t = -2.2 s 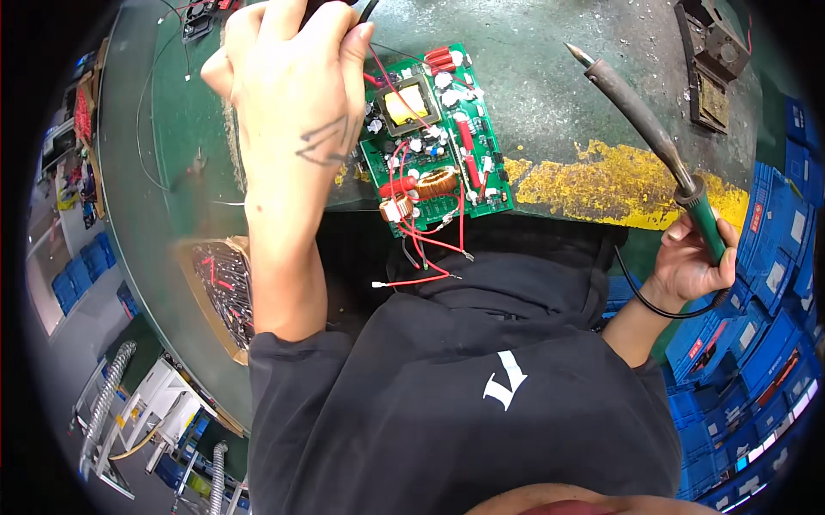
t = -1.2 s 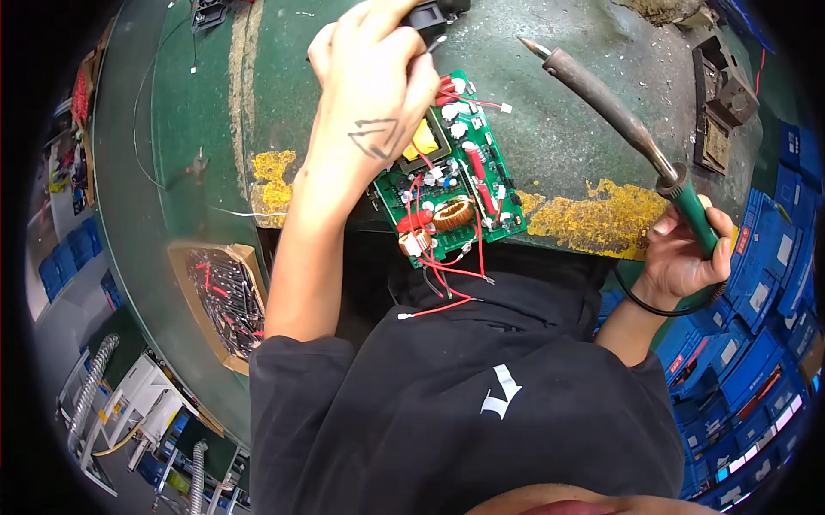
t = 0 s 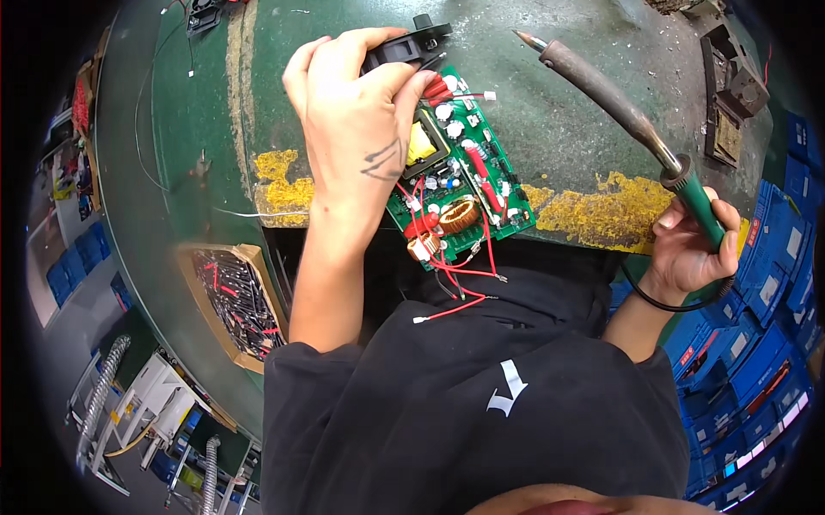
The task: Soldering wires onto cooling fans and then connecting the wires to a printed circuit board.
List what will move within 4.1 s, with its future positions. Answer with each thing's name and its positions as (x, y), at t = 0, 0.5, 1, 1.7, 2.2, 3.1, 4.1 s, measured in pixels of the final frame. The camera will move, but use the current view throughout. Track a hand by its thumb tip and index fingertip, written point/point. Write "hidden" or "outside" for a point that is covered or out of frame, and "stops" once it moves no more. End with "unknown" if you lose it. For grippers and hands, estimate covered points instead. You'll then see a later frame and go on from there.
soldering iron with green handle: (655, 142) (651, 145) (629, 135) (655, 134) (560, 139) (531, 141) (524, 134)
black panel with cooling fans: (374, 58) (369, 57) (374, 57) (346, 64) (292, 73) (340, 59) (338, 42)
green circuit board with wires: (442, 166) (442, 166) (442, 166) (442, 166) (442, 166) (439, 181) (431, 182)
left hand: (426, 77)/(412, 69) (417, 69)/(397, 62) (424, 77)/(404, 78) (376, 81)/(363, 67) (334, 92)/(309, 80) (380, 138)/(381, 106) (355, 43)/outside
right hand: (736, 248)/(719, 199) (734, 247)/(716, 197) (729, 239)/(704, 186) (735, 243)/(717, 189) (575, 284)/(569, 243) (486, 244)/(509, 243) (479, 245)/(502, 234)

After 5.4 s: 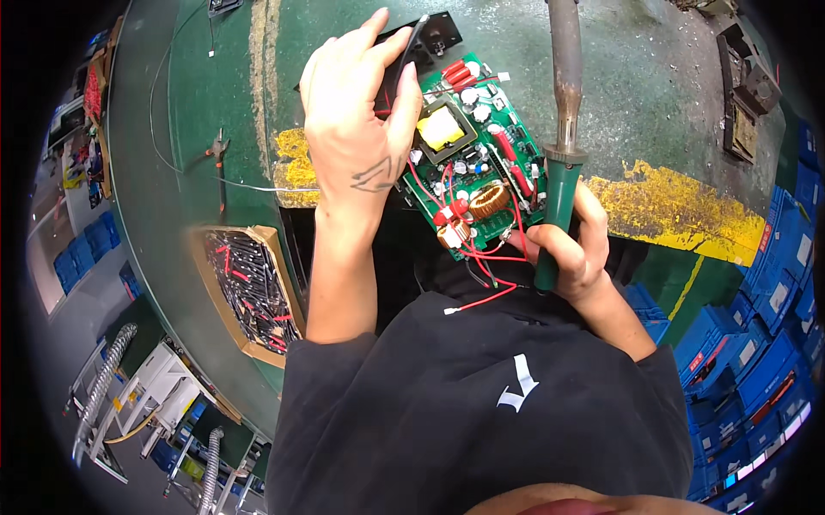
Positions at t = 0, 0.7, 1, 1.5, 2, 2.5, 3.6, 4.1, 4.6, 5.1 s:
soldering iron with green handle: (567, 126) (577, 122) (624, 118) (652, 129) (652, 114) (644, 90) (654, 86) (620, 97) (613, 89) (613, 69)
left hand: (420, 65)/(419, 29) (430, 69)/(432, 47) (427, 73)/(427, 58) (428, 79)/(425, 75) (426, 80)/(418, 77) (431, 83)/(433, 74) (460, 75)/(436, 92) (445, 78)/(429, 95) (440, 83)/(426, 97) (441, 86)/(430, 97)
right hand: (515, 232)/(539, 226) (534, 236)/(568, 227) (567, 260)/(612, 232) (686, 301)/(679, 231) (775, 199)/(732, 145) (763, 161)/(716, 112) (768, 177)/(727, 120) (746, 141)/(693, 106) (739, 120)/(683, 87) (741, 86)/(684, 63)

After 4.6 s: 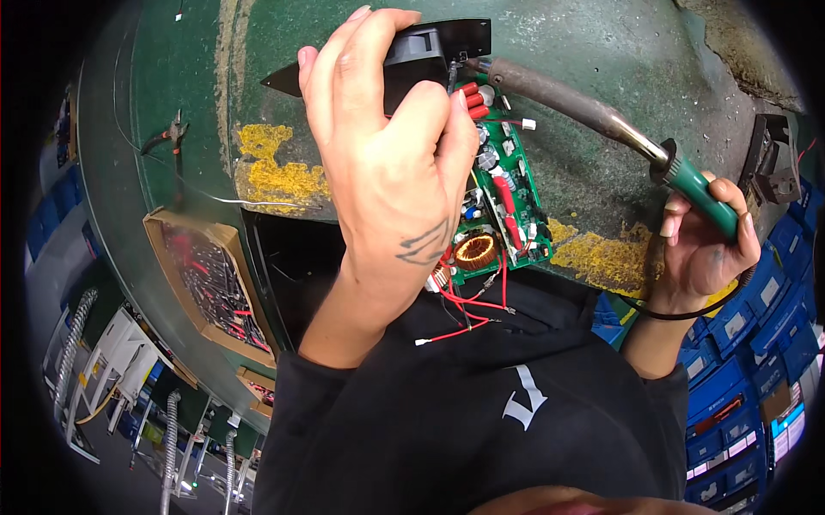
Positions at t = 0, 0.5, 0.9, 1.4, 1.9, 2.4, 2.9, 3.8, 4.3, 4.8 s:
soldering iron with green handle: (635, 140) (646, 124) (643, 121) (647, 127) (645, 125) (647, 128) (645, 128) (640, 124) (649, 130) (647, 130)
left hand: (449, 105)/(428, 124) (448, 108)/(432, 124) (453, 104)/(433, 122) (461, 110)/(440, 129) (461, 110)/(440, 129) (461, 108)/(441, 124) (461, 108)/(441, 124) (463, 107)/(445, 116) (462, 101)/(447, 109) (461, 104)/(444, 109)
right hand: (752, 220)/(713, 173) (771, 196)/(727, 157) (765, 188)/(723, 147) (766, 198)/(725, 159) (765, 195)/(724, 156) (766, 199)/(725, 160) (765, 196)/(723, 160) (762, 194)/(722, 157) (764, 203)/(725, 163) (766, 208)/(727, 167)

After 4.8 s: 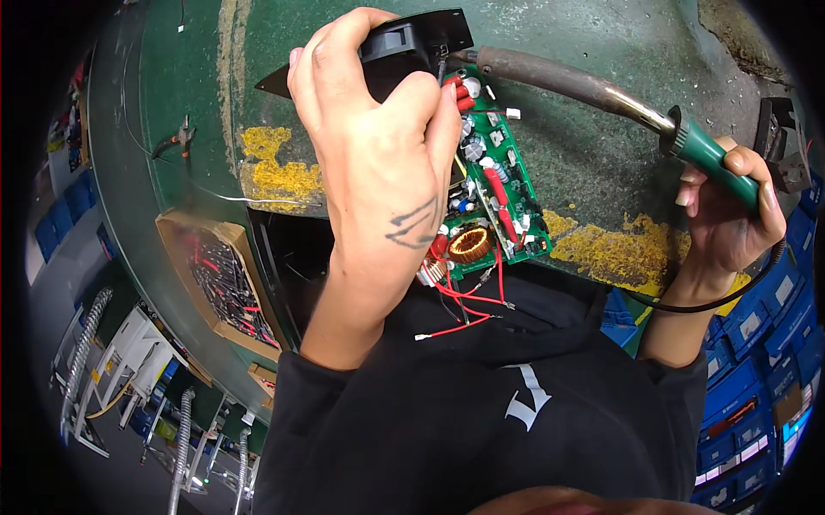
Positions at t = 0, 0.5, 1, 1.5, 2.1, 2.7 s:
soldering iron with green handle: (644, 115) (643, 113) (643, 113) (642, 118) (738, 170) (728, 200)
right hand: (774, 193)/(729, 149) (774, 190)/(727, 146) (774, 190)/(726, 143) (774, 192)/(729, 149) (790, 289)/(780, 258) (741, 318)/(742, 273)

